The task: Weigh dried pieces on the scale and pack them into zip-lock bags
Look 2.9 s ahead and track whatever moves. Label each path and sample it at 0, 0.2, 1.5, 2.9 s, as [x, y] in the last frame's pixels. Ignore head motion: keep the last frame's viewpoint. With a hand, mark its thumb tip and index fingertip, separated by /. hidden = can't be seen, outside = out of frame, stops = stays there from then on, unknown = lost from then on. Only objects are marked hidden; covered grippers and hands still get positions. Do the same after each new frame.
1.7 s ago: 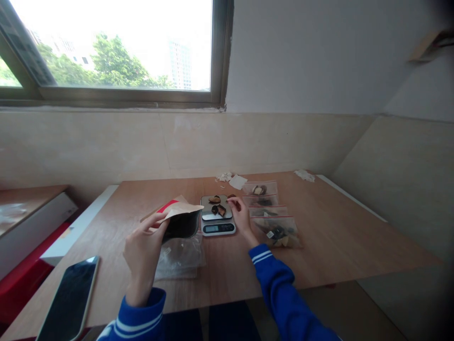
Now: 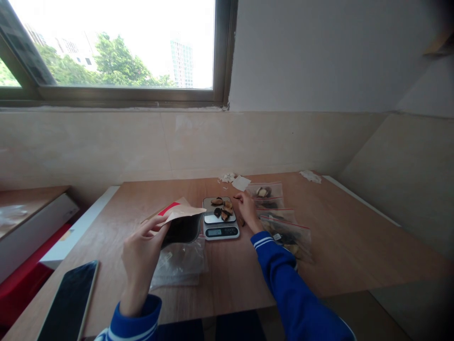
right hand: [240, 200]/[234, 198] [226, 202]/[220, 201] [241, 230]/[238, 223] [220, 218]/[215, 212]

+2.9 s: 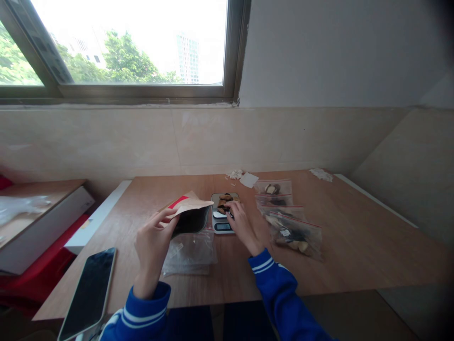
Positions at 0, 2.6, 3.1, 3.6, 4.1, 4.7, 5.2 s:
brown paper pouch with red label: [186, 212] [187, 216] [189, 215] [181, 207] [174, 201] stops
clear zip-lock bag: [191, 250] [191, 250] [191, 250] [191, 250] [191, 250] [194, 252] [216, 238]
left hand: [178, 215]/[175, 212] [188, 228]/[186, 222] [182, 218]/[181, 211] [172, 194]/[174, 187] [158, 204]/[156, 192] [199, 238]/[201, 231] [213, 242]/[216, 239]
right hand: [229, 212]/[224, 207] [194, 235]/[181, 221] [214, 233]/[214, 219] [225, 218]/[219, 217] [231, 232]/[222, 230] [242, 246]/[233, 247] [240, 239]/[233, 238]

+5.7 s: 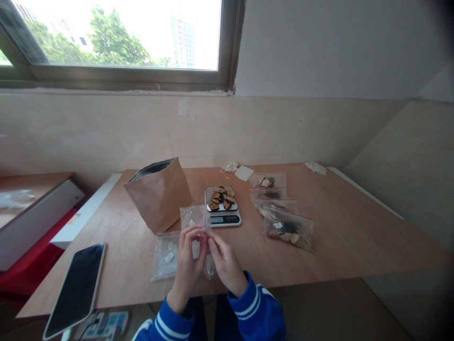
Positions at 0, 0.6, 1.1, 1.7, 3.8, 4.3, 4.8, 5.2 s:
brown paper pouch with red label: [160, 194] [160, 194] [160, 194] [159, 197] [182, 214] [178, 210] [180, 208] [166, 201]
clear zip-lock bag: [197, 233] [192, 238] [187, 249] [181, 265] stops
left hand: [204, 240]/[204, 233] [179, 233]/[185, 234] unknown
right hand: [209, 239]/[200, 230] [214, 237]/[210, 231] [164, 197]/[151, 177] [178, 212]/[168, 201] [181, 217]/[176, 224] unknown

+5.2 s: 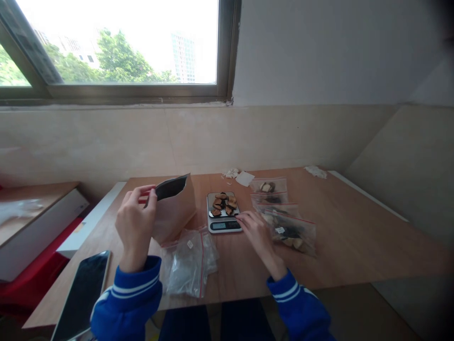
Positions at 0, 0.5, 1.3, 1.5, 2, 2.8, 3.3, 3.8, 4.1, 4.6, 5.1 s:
clear zip-lock bag: [187, 267] [187, 267] [179, 264] [175, 253] [215, 234] [201, 228] [205, 230] [206, 230] [206, 230] [209, 232] [206, 229]
bunch of dried brown slices: [224, 205] [224, 205] [224, 205] [224, 205] [224, 205] [222, 204] [224, 204] [225, 203] [229, 201] [215, 210] [204, 217]
left hand: [154, 191]/[154, 188] [152, 203]/[140, 189] [186, 258]/[185, 265] [186, 247]/[183, 257] [216, 235]/[214, 245] [195, 217]/[195, 231] [200, 218]/[199, 231] [201, 218]/[201, 231] [202, 218]/[202, 230] [206, 220]/[207, 231] [201, 220]/[203, 231]
right hand: [239, 218]/[236, 219] [245, 218]/[236, 212] [213, 270]/[203, 269] [203, 268]/[194, 269] [225, 231]/[224, 238] [226, 210]/[229, 203] [230, 208]/[228, 206] [230, 204]/[230, 203] [232, 197]/[232, 196] [208, 215]/[212, 217] [241, 200]/[235, 197]

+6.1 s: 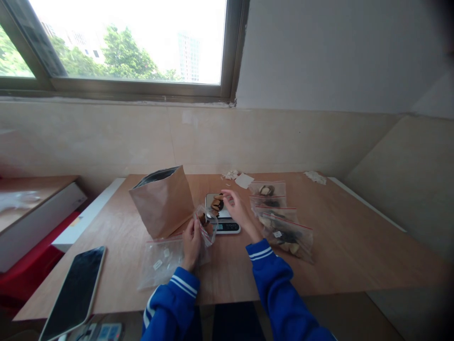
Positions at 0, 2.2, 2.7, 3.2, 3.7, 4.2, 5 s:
clear zip-lock bag: [206, 225] [202, 225] [202, 225] [203, 224] [204, 224] [208, 231] [223, 232]
bunch of dried brown slices: [204, 219] [203, 220] [203, 220] [203, 222] [203, 223] [207, 233] [223, 235]
right hand: [225, 198]/[221, 192] [213, 206]/[212, 206] [226, 206]/[221, 205] [227, 206]/[223, 205] [215, 222]/[218, 215] [223, 226]/[216, 224] [241, 222]/[236, 222]

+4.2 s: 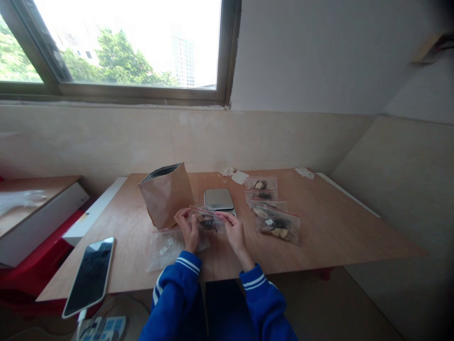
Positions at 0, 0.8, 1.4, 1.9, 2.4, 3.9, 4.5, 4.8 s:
clear zip-lock bag: [208, 221] [222, 221] [219, 227] stops
bunch of dried brown slices: [207, 223] [222, 224] [219, 232] stops
left hand: [194, 216]/[191, 211] [214, 212]/[217, 213] [203, 211]/[203, 221] [208, 215]/[211, 216] [206, 214]/[208, 215] stops
right hand: [221, 215]/[215, 214] [237, 212]/[232, 213] [236, 216]/[234, 216] [242, 214]/[239, 214] [244, 214]/[239, 214] [243, 214]/[239, 214] [237, 215]/[234, 215] [237, 215]/[234, 215]

